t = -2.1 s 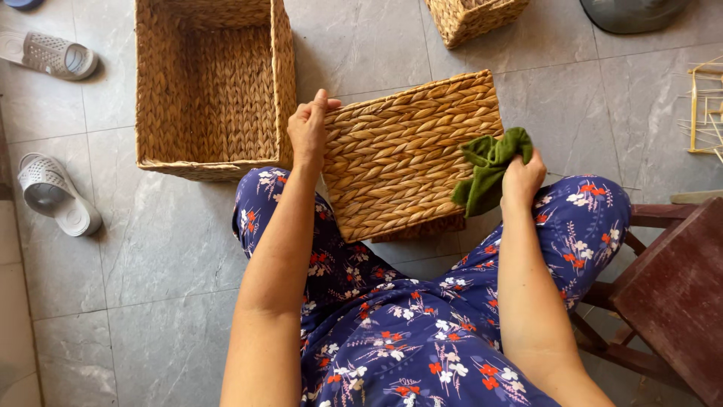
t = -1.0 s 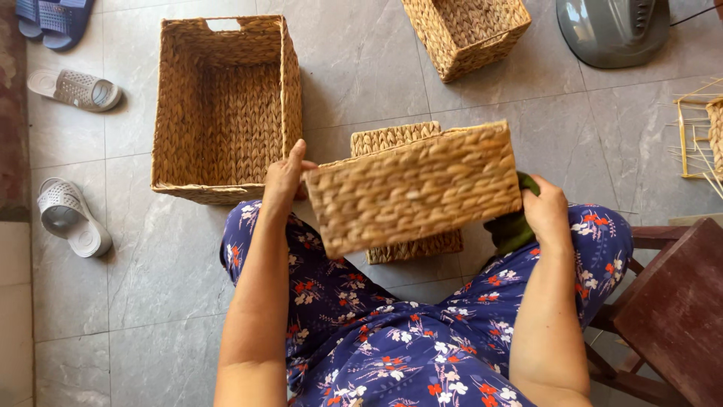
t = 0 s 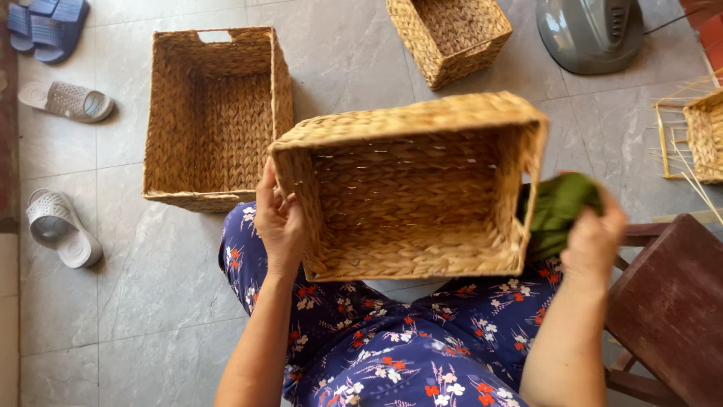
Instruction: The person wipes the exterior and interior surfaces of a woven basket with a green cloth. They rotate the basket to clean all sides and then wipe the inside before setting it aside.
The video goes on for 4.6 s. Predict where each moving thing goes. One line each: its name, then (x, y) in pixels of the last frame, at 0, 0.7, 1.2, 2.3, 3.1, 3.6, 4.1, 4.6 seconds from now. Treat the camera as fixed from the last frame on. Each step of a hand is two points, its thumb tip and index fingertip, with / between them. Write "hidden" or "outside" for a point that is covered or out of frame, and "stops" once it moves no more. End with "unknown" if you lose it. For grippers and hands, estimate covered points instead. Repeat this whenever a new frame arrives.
rectangular woven basket: (409, 188) (424, 181) (421, 180) (412, 182) (417, 180) (425, 179) (423, 179) (428, 177)
green cloth: (556, 213) (371, 246) (378, 234) (339, 228) (342, 220) (428, 218) (367, 226) (384, 218)
left hand: (295, 197)/(270, 159) (301, 193)/(282, 155) (298, 198)/(280, 162) (288, 200)/(271, 157) (291, 195)/(272, 155) (299, 186)/(283, 154) stops
right hand: (576, 192)/(570, 176) (371, 235)/(352, 212) (385, 242)/(386, 233) (343, 248)/(338, 230) (329, 242)/(325, 223) (417, 234)/(425, 228) (369, 249)/(367, 220) (370, 243)/(374, 227)

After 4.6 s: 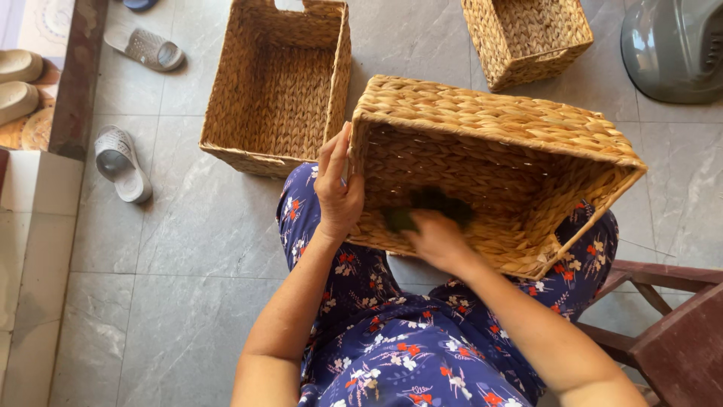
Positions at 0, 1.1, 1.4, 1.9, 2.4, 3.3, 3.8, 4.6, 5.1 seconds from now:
green cloth: (423, 210) (382, 205) (480, 221) (380, 207) (481, 222) (471, 217) (401, 213) (387, 206) (468, 216)
right hand: (405, 232)/(410, 217) (378, 231)/(382, 207) (474, 234)/(488, 219) (369, 230)/(372, 206) (462, 242)/(475, 234) (449, 233)/(462, 231) (403, 240)/(407, 216) (378, 230)/(379, 205) (446, 231)/(454, 231)

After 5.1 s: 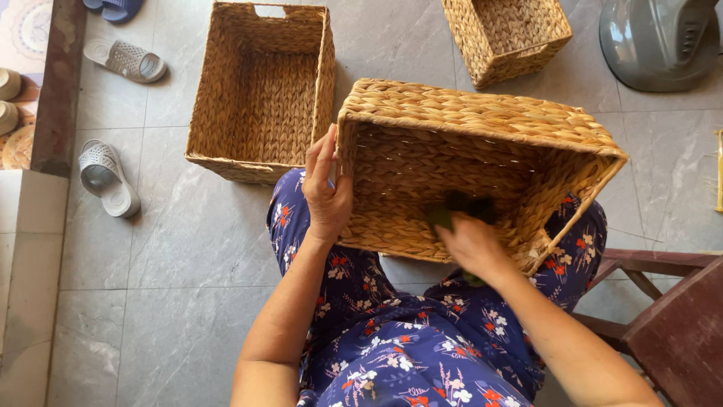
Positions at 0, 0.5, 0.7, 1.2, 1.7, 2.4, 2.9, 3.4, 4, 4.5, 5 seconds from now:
rectangular woven basket: (469, 175) (461, 174) (468, 172) (464, 174) (466, 175) (459, 172) (456, 165) (451, 131) (414, 144) (480, 138) (474, 137)
green cloth: (459, 213) (406, 218) (476, 221) (379, 208) (447, 213) (463, 206) (495, 196) (396, 211) (389, 223) (401, 210) (406, 211)
left hand: (339, 168)/(331, 129) (334, 173)/(324, 130) (339, 165)/(330, 129) (333, 173)/(325, 130) (335, 172)/(328, 129) (331, 184)/(326, 136) (321, 169)/(325, 115) (407, 21)/outside (348, 164)/(288, 118) (378, 174)/(360, 103) (371, 173)/(352, 108)
right hand: (438, 228)/(446, 228) (424, 243)/(417, 212) (477, 241)/(487, 226) (385, 236)/(383, 210) (427, 242)/(431, 219) (489, 211)/(490, 204) (478, 241)/(480, 236) (393, 243)/(400, 222) (380, 256)/(383, 234) (415, 241)/(417, 220) (382, 243)/(379, 214)

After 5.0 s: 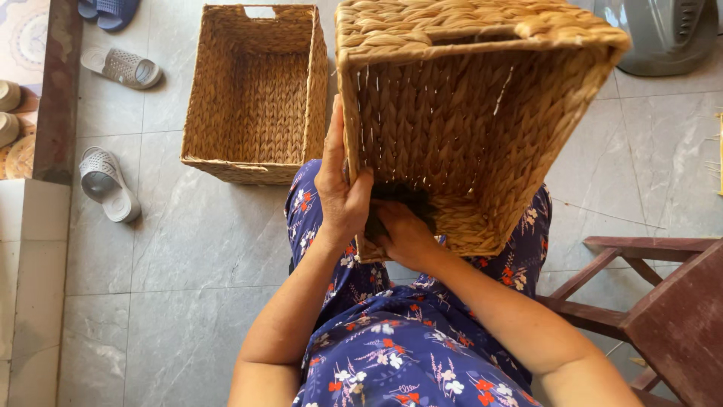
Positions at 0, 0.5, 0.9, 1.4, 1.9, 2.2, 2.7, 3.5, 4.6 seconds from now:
rectangular woven basket: (461, 127) (470, 132) (453, 127) (465, 124) (457, 125) (453, 124) (469, 124) (473, 119) (443, 174)
green cloth: (401, 206) (418, 201) (409, 203) (401, 199) (431, 206) (396, 198) (430, 201) (435, 207) (421, 219)
left hand: (361, 167)/(337, 102) (367, 170)/(343, 105) (365, 169)/(339, 103) (368, 165)/(342, 100) (367, 164)/(341, 98) (362, 162)/(338, 97) (370, 163)/(348, 97) (363, 177)/(358, 123) (331, 147)/(355, 105)
right hand: (378, 238)/(374, 209) (409, 235)/(410, 207) (434, 223)/(417, 202) (379, 233)/(367, 199) (446, 219)/(440, 200) (378, 237)/(370, 205) (424, 236)/(419, 210) (453, 216)/(436, 192) (417, 232)/(409, 216)

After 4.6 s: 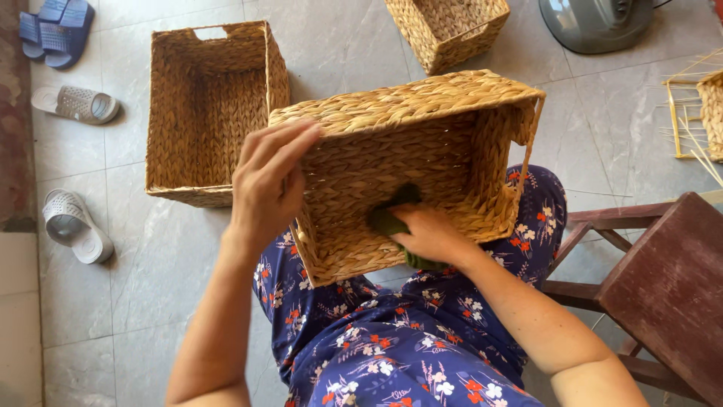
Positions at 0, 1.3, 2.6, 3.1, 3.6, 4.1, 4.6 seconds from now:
rectangular woven basket: (404, 175) (415, 170) (424, 169) (421, 169) stops
green cloth: (396, 219) (379, 216) (436, 204) (415, 210) (363, 244) (458, 217) (395, 240)
left hand: (291, 161)/(306, 118) (305, 203)/(272, 153) (311, 200)/(283, 145) (308, 205)/(280, 149) (303, 186)/(276, 135) (311, 184)/(280, 131) (309, 181)/(280, 127)
right hand: (394, 233)/(385, 218) (398, 236)/(371, 221) (410, 230)/(422, 210) (413, 241)/(425, 216) (344, 267)/(336, 230) (451, 239)/(457, 221) (393, 269)/(367, 244)

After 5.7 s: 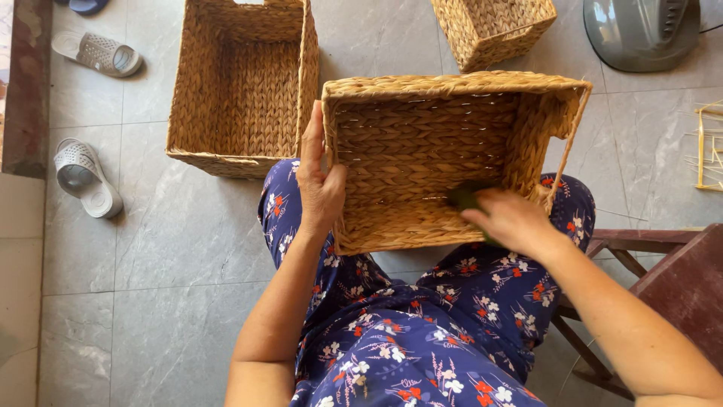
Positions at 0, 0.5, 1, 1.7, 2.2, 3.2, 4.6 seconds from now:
rectangular woven basket: (448, 162) (445, 160) (447, 152) (450, 141) (418, 140) (416, 138) (450, 159)
green cloth: (471, 199) (368, 201) (460, 193) (453, 190) (432, 174) (432, 191) (373, 113)
right hand: (454, 220)/(469, 208) (356, 220)/(362, 209) (438, 211)/(455, 207) (451, 203)/(464, 193) (424, 208)/(434, 188) (437, 216)/(437, 210) (359, 162)/(352, 132)

